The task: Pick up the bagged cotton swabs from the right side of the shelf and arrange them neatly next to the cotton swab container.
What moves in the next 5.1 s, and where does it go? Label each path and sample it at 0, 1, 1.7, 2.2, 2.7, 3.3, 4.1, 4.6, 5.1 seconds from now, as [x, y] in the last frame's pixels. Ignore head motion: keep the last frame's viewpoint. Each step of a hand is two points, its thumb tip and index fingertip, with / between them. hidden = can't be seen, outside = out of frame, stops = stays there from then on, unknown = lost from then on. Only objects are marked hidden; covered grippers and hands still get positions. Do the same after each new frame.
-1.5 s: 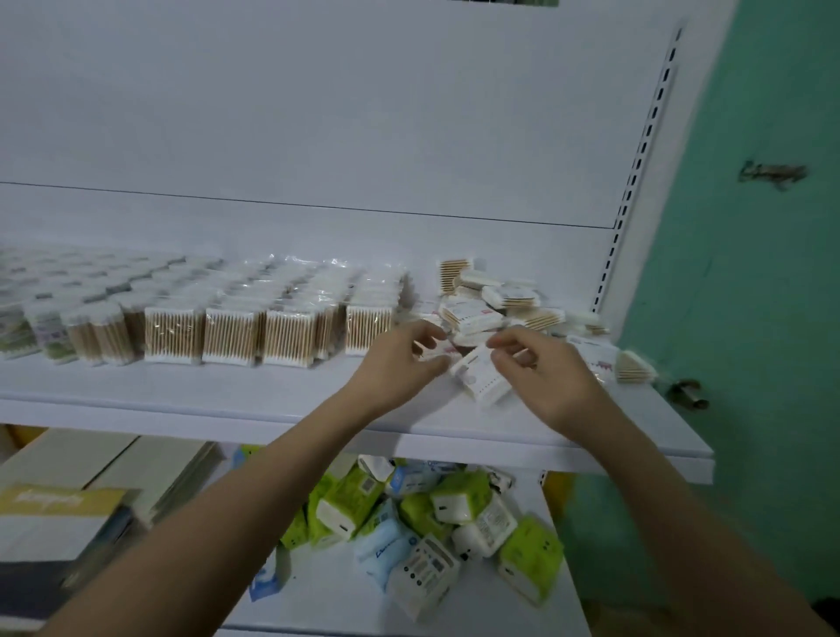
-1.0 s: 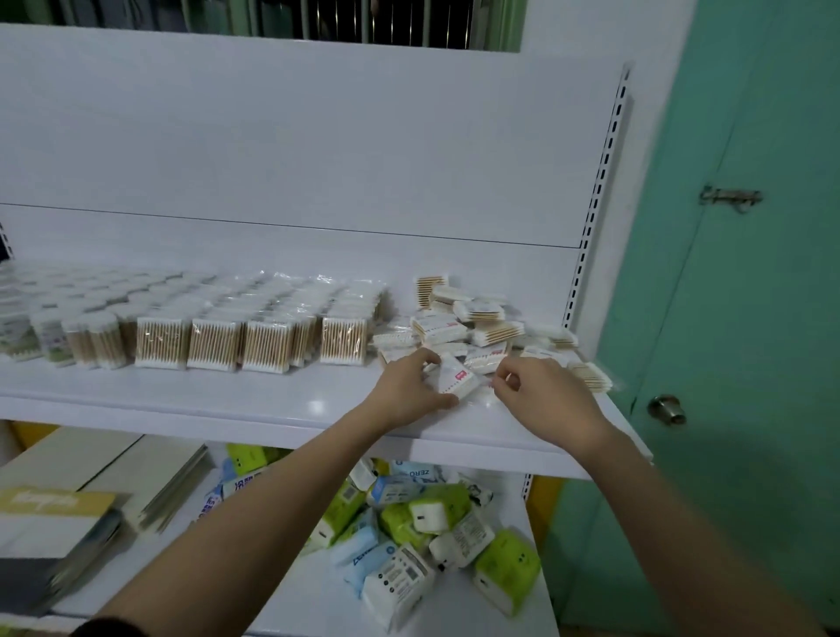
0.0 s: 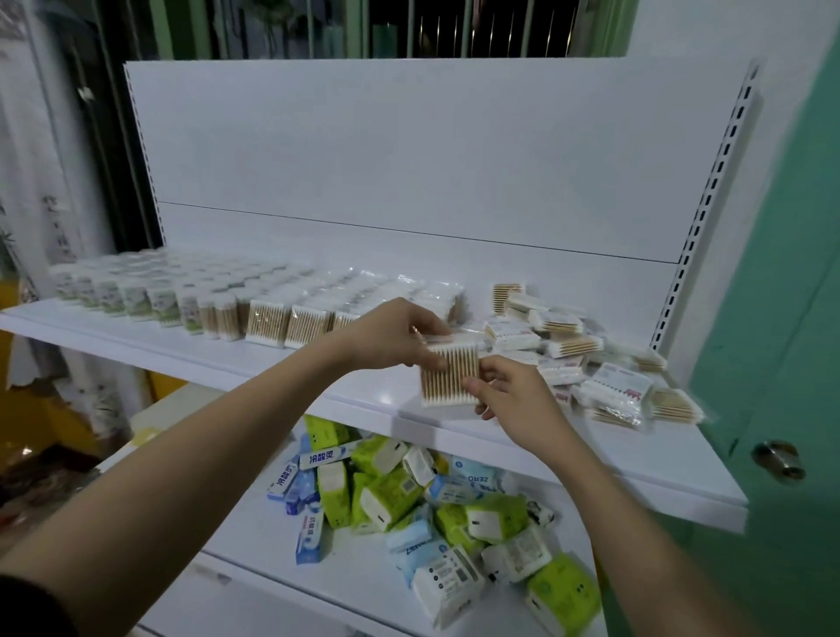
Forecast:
bag of cotton swabs: [449, 373] [417, 343] [412, 340] [412, 340] [412, 340] hidden hidden hidden hidden
bag of cotton swabs: [614, 390] [614, 390] [614, 390] [620, 393] [647, 366] [537, 345] [415, 347] [416, 347] [404, 341]
left hand: [448, 365]/[450, 343] [403, 319]/[419, 312] [471, 349]/[483, 337] [613, 416]/[619, 382] [641, 382]/[652, 361] [540, 331]/[549, 301] [403, 324]/[419, 313] [395, 365]/[414, 343] [389, 354]/[403, 350]
right hand: [466, 378]/[463, 376] [440, 392]/[435, 387] [494, 361]/[483, 362] [677, 391]/[672, 400] [676, 400]/[672, 352] [558, 362]/[558, 350] [438, 389]/[433, 385] [447, 392]/[439, 387] [416, 367]/[404, 341]

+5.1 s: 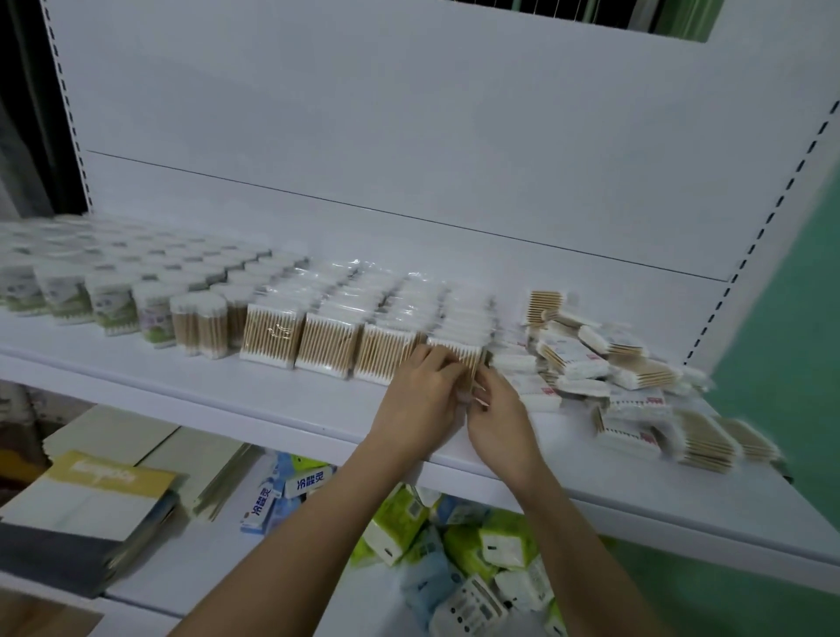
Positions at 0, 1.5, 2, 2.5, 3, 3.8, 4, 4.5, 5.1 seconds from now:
bag of cotton swabs: hidden [602, 297] [545, 260] [514, 271] [520, 290] [509, 309] [510, 315] stops
bag of cotton swabs: [545, 307] [545, 307] [545, 307] [545, 307] [545, 307] [500, 346] [503, 345] [508, 339] [508, 339]
left hand: [455, 388]/[462, 379] [588, 274]/[595, 274] [546, 246]/[536, 234] [507, 256]/[511, 248] [511, 270]/[516, 270] [507, 283]/[509, 288] [509, 294]/[514, 297] [595, 271]/[595, 267] [706, 381]/[687, 362]
right hand: [475, 398]/[457, 365] [627, 311]/[622, 281] [597, 253]/[588, 262] [527, 303]/[535, 309] [515, 298]/[533, 311] [505, 327]/[512, 342] [506, 329]/[520, 345] [601, 268]/[603, 283] [746, 371]/[741, 377]

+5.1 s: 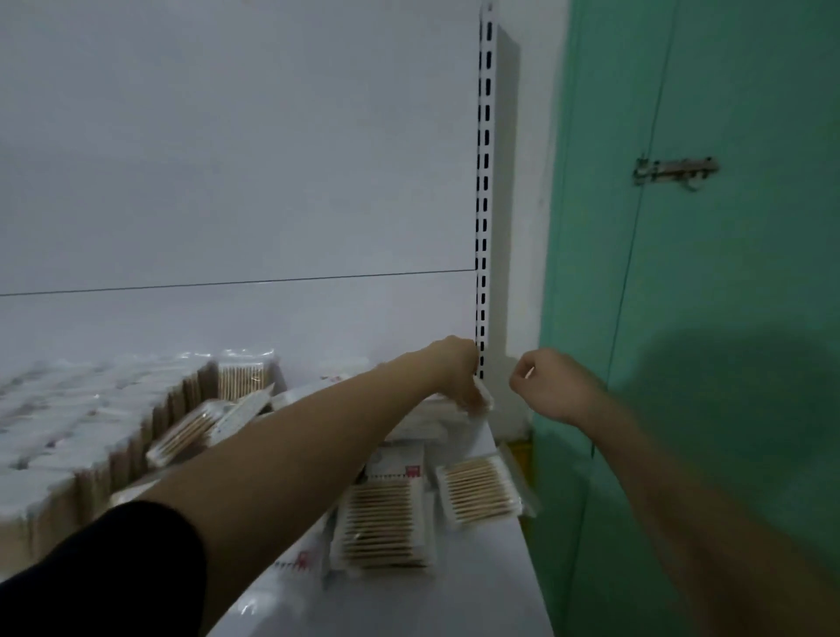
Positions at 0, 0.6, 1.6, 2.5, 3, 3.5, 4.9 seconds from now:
bag of cotton swabs: [475, 395] [493, 314] outside [225, 374] [245, 380] [233, 388] [199, 402]
bag of cotton swabs: [167, 530] [167, 530] [167, 530] [167, 530] [167, 530] [167, 530] [174, 575]
bag of cotton swabs: [188, 433] [188, 433] [188, 433] [171, 443] [157, 451] [161, 459] [158, 458]
left hand: [480, 401]/[467, 377] [503, 350]/[489, 279] outside [217, 358]/[230, 342] [226, 390]/[248, 357] [222, 375]/[244, 344] [128, 620]/[144, 569]
right hand: [514, 379]/[512, 388] [517, 316]/[511, 326] [88, 515]/[91, 503] [163, 428]/[185, 407] [152, 435]/[176, 423] [146, 451]/[181, 422] [154, 592]/[107, 622]

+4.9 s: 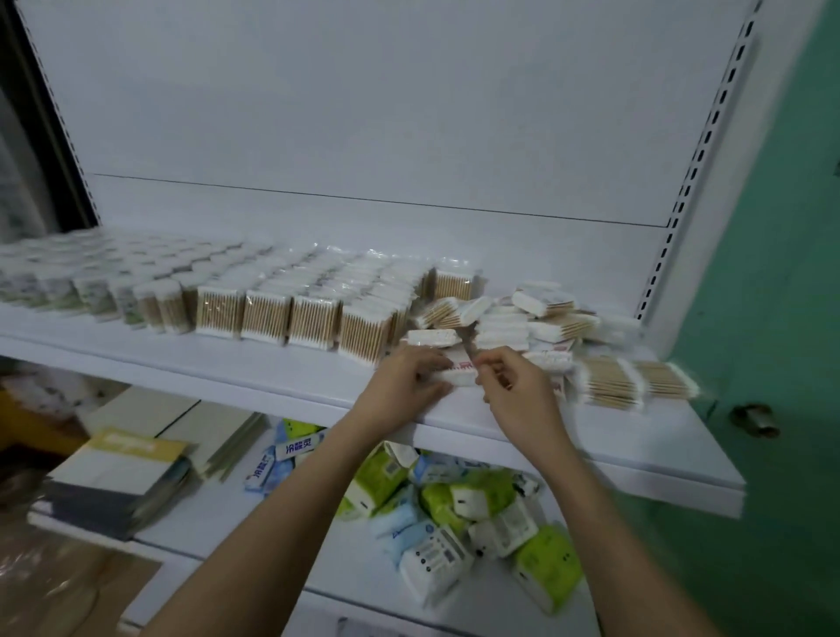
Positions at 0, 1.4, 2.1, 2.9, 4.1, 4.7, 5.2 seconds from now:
bag of cotton swabs: [455, 376] [390, 239] [453, 270] [446, 293] stops
bag of cotton swabs: [432, 339] [432, 339] [432, 339] [432, 339] [439, 360] [439, 365] [423, 354]
bag of cotton swabs: [437, 313] [437, 313] [419, 316] [426, 326] [426, 326] [426, 326] hidden
left hand: [449, 383]/[451, 362] [372, 235]/[376, 216] [437, 248]/[448, 241] [446, 268]/[462, 242] [461, 378]/[444, 355] [412, 346]/[412, 368] [403, 361]/[409, 337]
right hand: [481, 365]/[472, 366] [360, 330]/[389, 304] [424, 304]/[430, 304] [430, 292]/[436, 286] [467, 387]/[456, 387] [456, 393]/[454, 349] [446, 366]/[442, 345]

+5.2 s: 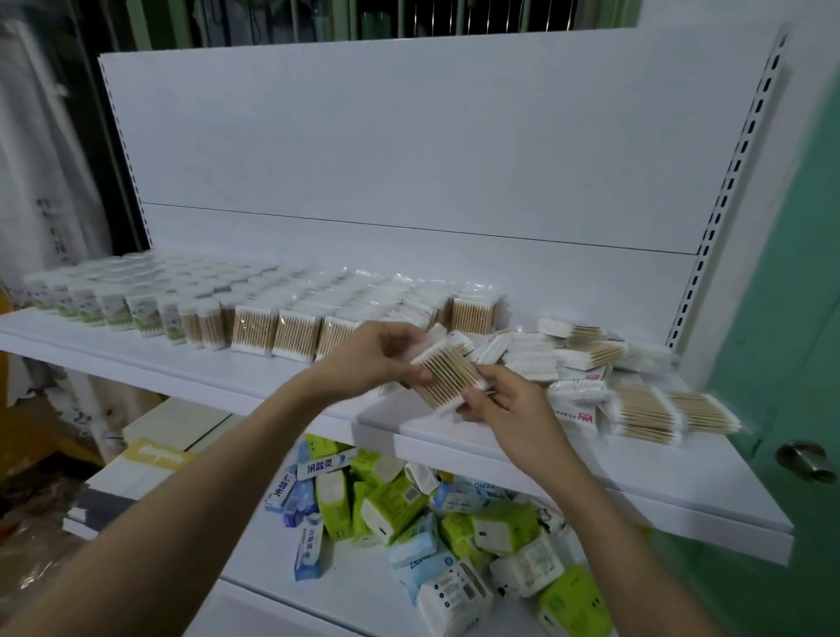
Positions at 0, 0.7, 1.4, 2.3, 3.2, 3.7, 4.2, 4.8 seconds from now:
bag of cotton swabs: [446, 374] [394, 361] [452, 267] [465, 318] stops
bag of cotton swabs: [490, 348] [484, 356] [478, 364] [484, 369] [492, 365] [476, 368] [483, 378] [465, 296]
left hand: [427, 380]/[433, 357] [391, 349]/[392, 336] [442, 252]/[454, 241] [479, 289]/[490, 273] [490, 385]/[484, 361] [449, 362]/[461, 372] [470, 344]/[475, 340] [467, 279]/[467, 265]
right hand: [469, 386]/[465, 366] [418, 319]/[413, 321] [436, 331]/[455, 351] [460, 303]/[465, 317] [503, 414]/[507, 428] [509, 393]/[524, 385] [504, 390]/[506, 376] [488, 308]/[490, 321]

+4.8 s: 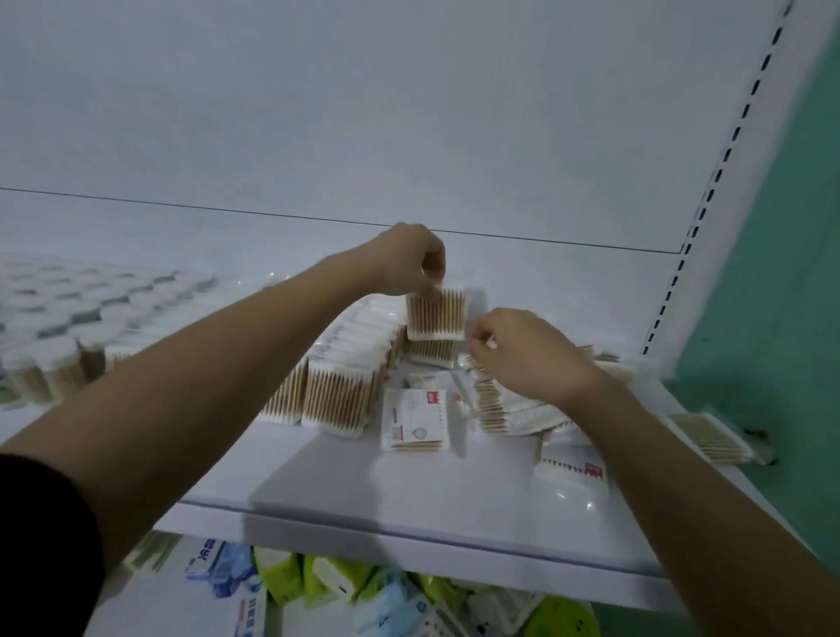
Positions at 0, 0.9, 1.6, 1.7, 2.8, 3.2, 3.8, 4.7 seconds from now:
bag of cotton swabs: [436, 314] [432, 345] [448, 361] [448, 361] [448, 361] hidden hidden hidden
bag of cotton swabs: [416, 419] [416, 419] [435, 446] [436, 445] [428, 456] [446, 347] [432, 359] [444, 366]
bag of cotton swabs: hidden hidden hidden hidden hidden [439, 416] [439, 416] [462, 417]
left hand: [441, 295]/[438, 276] [451, 305]/[460, 284] [452, 482]/[418, 429] [438, 471]/[414, 428] [430, 438]/[433, 406] [443, 324]/[452, 303] [429, 328]/[447, 322] [433, 419]/[437, 410]
right hand: [472, 335]/[473, 350] [410, 393]/[427, 404] [460, 470]/[464, 480] [466, 472]/[469, 486] [454, 460]/[458, 466] [510, 349]/[498, 342] [486, 332]/[494, 350] [517, 441]/[500, 431]

